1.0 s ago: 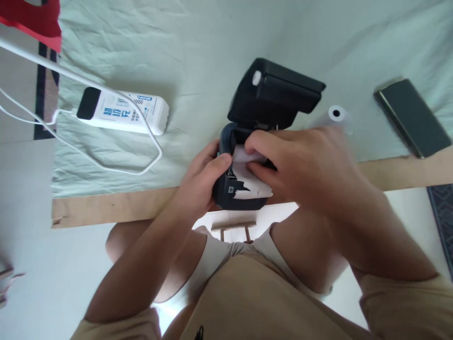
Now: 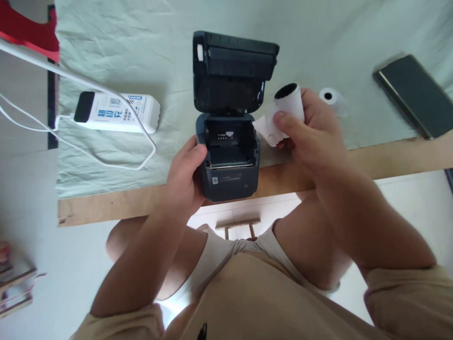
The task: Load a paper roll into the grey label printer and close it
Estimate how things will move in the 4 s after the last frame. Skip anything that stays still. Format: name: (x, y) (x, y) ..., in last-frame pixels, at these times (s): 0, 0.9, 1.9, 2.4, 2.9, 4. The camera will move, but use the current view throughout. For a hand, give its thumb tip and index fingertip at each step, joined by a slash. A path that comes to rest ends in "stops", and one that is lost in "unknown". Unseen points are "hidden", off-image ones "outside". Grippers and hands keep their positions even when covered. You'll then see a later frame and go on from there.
thin paper roll with wide black core: (288, 111) (271, 124) stops
white paper roll with small core: (328, 98) (323, 106) (241, 131) (232, 153) (234, 155) (237, 177)
left hand: (203, 138)/(215, 141) (203, 138)/(214, 142) (220, 147)/(223, 138) (214, 158)/(211, 124) (236, 177)/(207, 121) (197, 137)/(221, 132)
right hand: (270, 113)/(272, 108) (304, 112)/(324, 79) (246, 132)/(234, 134) (230, 171)/(228, 173) (273, 118)/(283, 55) (235, 158)/(280, 174)

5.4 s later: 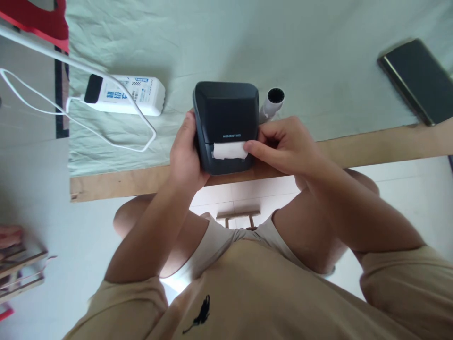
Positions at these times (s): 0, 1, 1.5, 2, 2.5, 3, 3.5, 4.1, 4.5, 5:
dark grey label printer: (226, 129) (232, 127) (228, 122) (224, 121) (226, 121) (228, 120) (237, 127) (231, 127) (234, 135) (230, 136)
thin paper roll with wide black core: (271, 105) (271, 105) (271, 105) (271, 105) (268, 109) (292, 91) (243, 111) (234, 128) (240, 146) (233, 151)
white paper roll with small core: (230, 150) (236, 129) (375, 37) (312, 74) (316, 70) stops
left hand: (180, 103)/(207, 112) (200, 108)/(216, 116) (177, 97)/(214, 108) (174, 100)/(208, 115) (173, 96)/(214, 112) (192, 104)/(218, 113) (226, 124)/(228, 113) (235, 142)/(218, 106) (236, 154)/(217, 106) (215, 119)/(223, 115)
right hand: (240, 144)/(270, 154) (243, 131)/(239, 121) (352, 38)/(334, 36) (302, 93)/(314, 60) (270, 121)/(256, 93) (280, 109)/(289, 62) (257, 114)/(242, 120) (252, 144)/(244, 131) (307, 83)/(298, 48) (242, 132)/(239, 97)

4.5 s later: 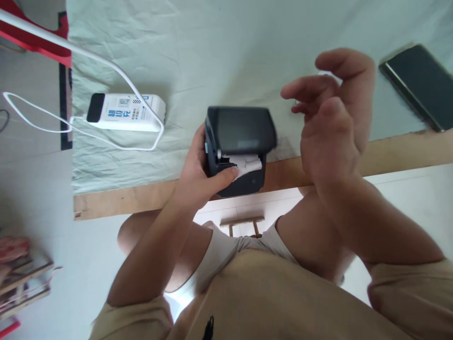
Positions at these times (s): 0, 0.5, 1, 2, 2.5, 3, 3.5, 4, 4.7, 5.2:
thin paper roll with wide black core: (244, 162) (237, 168) (235, 164) (240, 136) (240, 147) (264, 134) (292, 119) (282, 120) stops
white paper roll with small core: (319, 87) (319, 87) (319, 87) (319, 87) (319, 87) (319, 87) (319, 87) (319, 87) (347, 71) (239, 136)
left hand: (241, 171)/(219, 123) (219, 140)/(226, 132) (197, 129)/(213, 138) (196, 125)/(221, 132) (214, 131)/(231, 134) (212, 133)/(229, 135) (213, 137)/(229, 135) (211, 137)/(228, 139) (220, 140)/(230, 133) (234, 156)/(230, 129)
right hand: (312, 108)/(301, 72) (245, 149)/(241, 113) (250, 158)/(250, 115) (281, 80)/(289, 93) (241, 139)/(249, 142) unknown

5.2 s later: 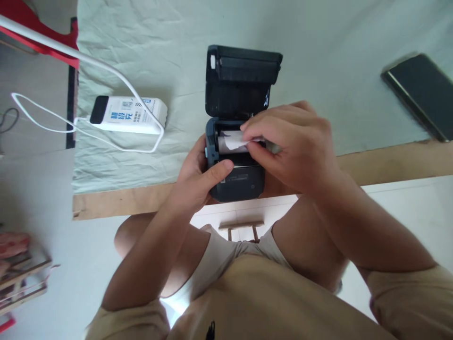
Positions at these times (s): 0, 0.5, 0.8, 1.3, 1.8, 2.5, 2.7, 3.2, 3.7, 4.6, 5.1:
thin paper roll with wide black core: (280, 126) (280, 126) (280, 126) (280, 126) (280, 126) (280, 126) (280, 126) (280, 126) (280, 126) (283, 124) (279, 140)
white paper roll with small core: (237, 142) (237, 154) (238, 157) (238, 180) (237, 175) (237, 155) (238, 148) (250, 153) (359, 89) (338, 102) (324, 110)
left hand: (232, 161)/(229, 134) (236, 170)/(224, 136) (239, 180)/(201, 116) (231, 156)/(228, 138) (191, 132)/(218, 138) (198, 130)/(219, 140) (197, 129)/(228, 141) (202, 136)/(230, 145) (202, 136)/(223, 143) (200, 133)/(225, 147) (200, 133)/(226, 146)
right hand: (255, 134)/(250, 144) (266, 150)/(265, 128) (283, 144)/(290, 139) (245, 159)/(284, 172) (246, 161)/(279, 169) (276, 135)/(298, 144) (262, 126)/(279, 133) (253, 160)/(242, 128) (318, 105)/(329, 92) (269, 134)/(273, 107) (274, 149)/(273, 132)

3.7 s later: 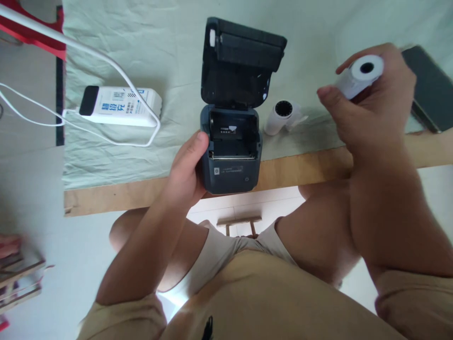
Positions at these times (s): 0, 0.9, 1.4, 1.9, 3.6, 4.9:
thin paper roll with wide black core: (280, 117) (281, 116) (278, 132) (270, 128) (235, 148) (230, 168)
white paper roll with small core: (356, 78) (334, 91) (320, 99) stops
left hand: (199, 128)/(220, 135) (196, 123)/(222, 139) (196, 123)/(223, 137) (216, 138)/(223, 134) (236, 168)/(217, 118) (191, 125)/(211, 140)
right hand: (316, 96)/(327, 82) (267, 127)/(271, 98) (272, 142)/(270, 123) (260, 139)/(245, 121) (290, 120)/(292, 53) (249, 155)/(248, 113)

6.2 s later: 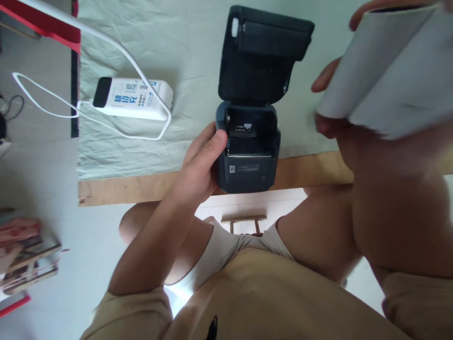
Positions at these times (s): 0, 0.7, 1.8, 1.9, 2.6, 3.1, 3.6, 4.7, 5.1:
dark grey label printer: (248, 139) (246, 140) (247, 138) (248, 138) (246, 138) (246, 140) (248, 150) (247, 146) (240, 144)
thin paper roll with wide black core: (361, 64) (293, 118) stops
white paper roll with small core: (352, 91) (352, 91) (280, 136) (269, 129) (250, 139) (249, 145) (254, 172) (251, 169) (240, 162)
left hand: (224, 123)/(241, 133) (222, 126)/(240, 131) (221, 124)/(238, 132) (223, 123)/(239, 131) (215, 128)/(235, 137) (246, 160)/(228, 113) (245, 168)/(228, 119) (203, 122)/(228, 127) (200, 123)/(219, 133)
right hand: (342, 90)/(323, 63) (316, 119)/(337, 68) (269, 148)/(284, 121) (264, 136)/(272, 123) (263, 147)/(254, 151) (276, 158)/(281, 143) unknown

